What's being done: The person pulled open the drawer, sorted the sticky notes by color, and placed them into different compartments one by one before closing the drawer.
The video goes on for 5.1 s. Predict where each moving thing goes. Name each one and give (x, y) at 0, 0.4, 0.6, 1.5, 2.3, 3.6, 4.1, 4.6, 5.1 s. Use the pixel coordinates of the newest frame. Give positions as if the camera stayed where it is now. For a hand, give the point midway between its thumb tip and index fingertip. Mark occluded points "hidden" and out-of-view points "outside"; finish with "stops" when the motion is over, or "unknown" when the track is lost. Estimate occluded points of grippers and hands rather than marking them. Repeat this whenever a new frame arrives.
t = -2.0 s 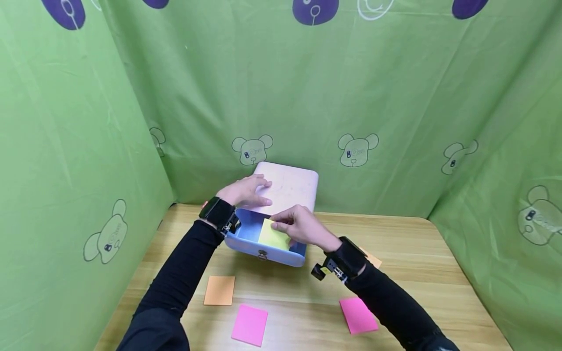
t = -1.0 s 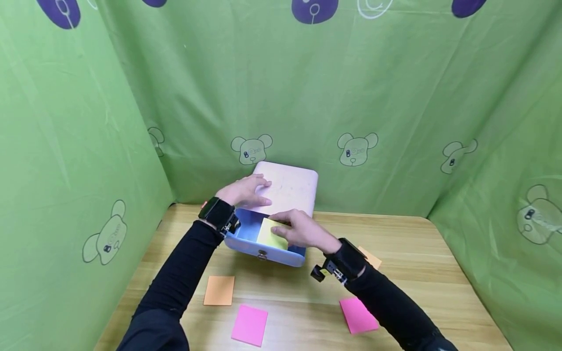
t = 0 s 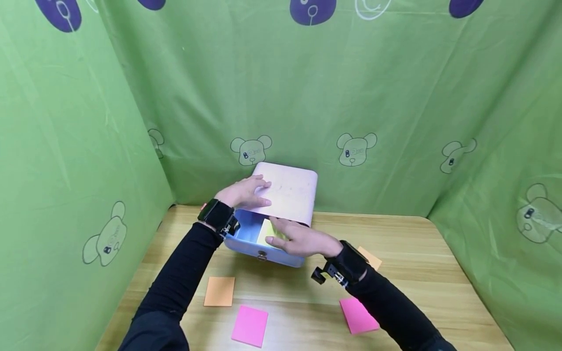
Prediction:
blue plastic drawer: (266, 241) (266, 241) (266, 241) (267, 241) (268, 238) (270, 232) (271, 230) stops
right hand: (282, 226) (281, 229) (279, 230) (287, 235) (292, 232) (293, 227) (293, 225) stops

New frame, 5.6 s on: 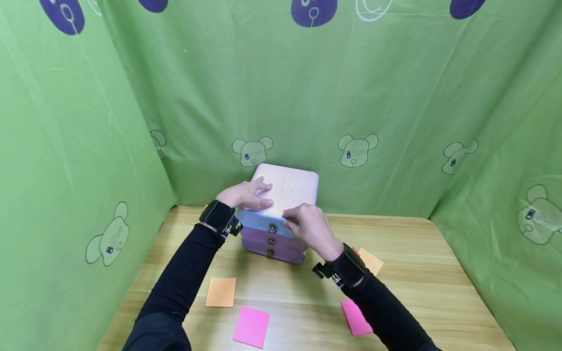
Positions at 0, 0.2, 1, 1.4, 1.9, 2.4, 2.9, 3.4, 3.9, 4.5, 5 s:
right hand: (296, 222) (297, 220) (298, 219) (298, 219) (298, 216) (297, 210) (292, 222) (282, 245) (282, 253) stops

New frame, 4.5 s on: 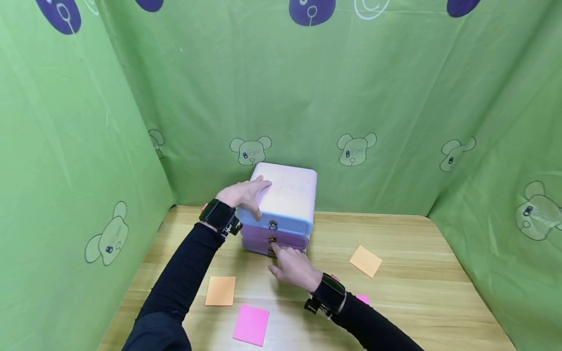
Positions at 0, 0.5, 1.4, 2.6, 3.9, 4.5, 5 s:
purple plastic drawer: (274, 238) (274, 238) (274, 240) (273, 242) (271, 245) (270, 247) (269, 249)
right hand: (284, 252) (283, 254) (285, 257) (282, 262) (279, 272) (278, 276) (277, 280)

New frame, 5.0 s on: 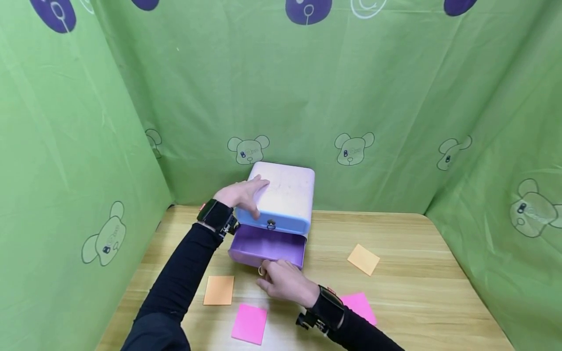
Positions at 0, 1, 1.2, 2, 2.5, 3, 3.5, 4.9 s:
right hand: (274, 279) (272, 279) (271, 278) (296, 250) (331, 232) (352, 227) (364, 226) (376, 238)

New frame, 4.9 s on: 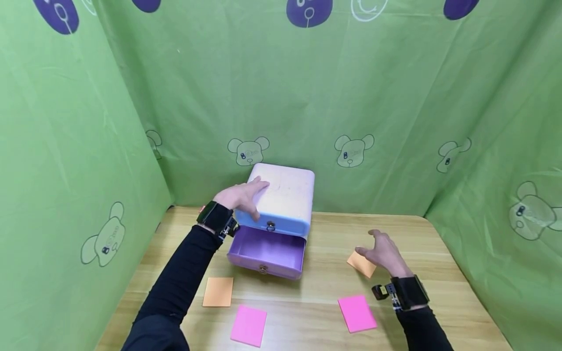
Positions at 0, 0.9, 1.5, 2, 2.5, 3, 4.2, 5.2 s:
right hand: (376, 239) (374, 250) (372, 256) (373, 257) (376, 261) (376, 265) (382, 260) (382, 249)

